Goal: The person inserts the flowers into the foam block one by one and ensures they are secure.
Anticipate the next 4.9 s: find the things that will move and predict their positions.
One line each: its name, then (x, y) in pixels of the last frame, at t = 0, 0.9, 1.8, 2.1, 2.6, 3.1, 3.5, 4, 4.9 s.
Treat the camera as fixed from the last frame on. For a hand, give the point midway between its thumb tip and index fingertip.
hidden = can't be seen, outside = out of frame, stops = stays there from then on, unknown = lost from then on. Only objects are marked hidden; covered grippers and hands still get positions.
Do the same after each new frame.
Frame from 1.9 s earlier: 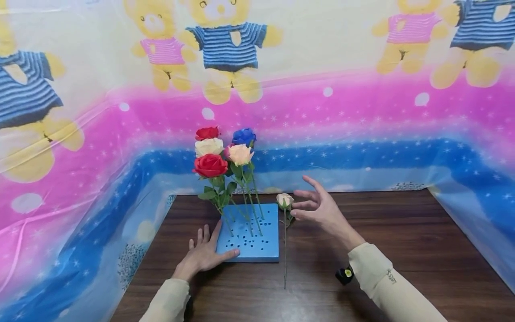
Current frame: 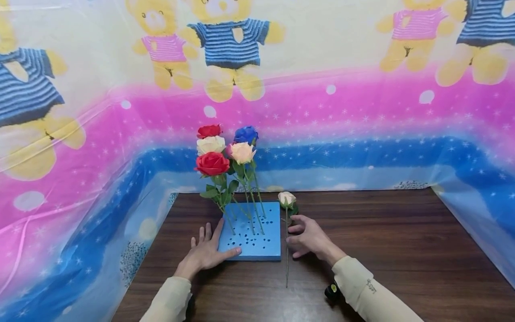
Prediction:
peach rose with long green stem: (286, 200) (288, 202) (288, 203) (291, 200) (302, 185) (308, 173) (314, 164) (320, 147) (307, 139)
right hand: (283, 225) (278, 224) (283, 226) (284, 225) (293, 211) (297, 203) (301, 195) (305, 183) (296, 179)

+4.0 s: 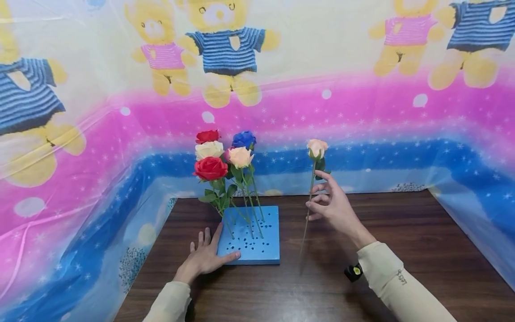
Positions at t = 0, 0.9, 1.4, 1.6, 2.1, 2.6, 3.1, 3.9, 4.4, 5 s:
peach rose with long green stem: (317, 150) (304, 142) (284, 151) (278, 153) (263, 157) (248, 163) (234, 168) (229, 170) (225, 171) hidden
right hand: (303, 186) (293, 182) (278, 188) (271, 190) (259, 194) (244, 198) (231, 202) (226, 204) (221, 205) unknown

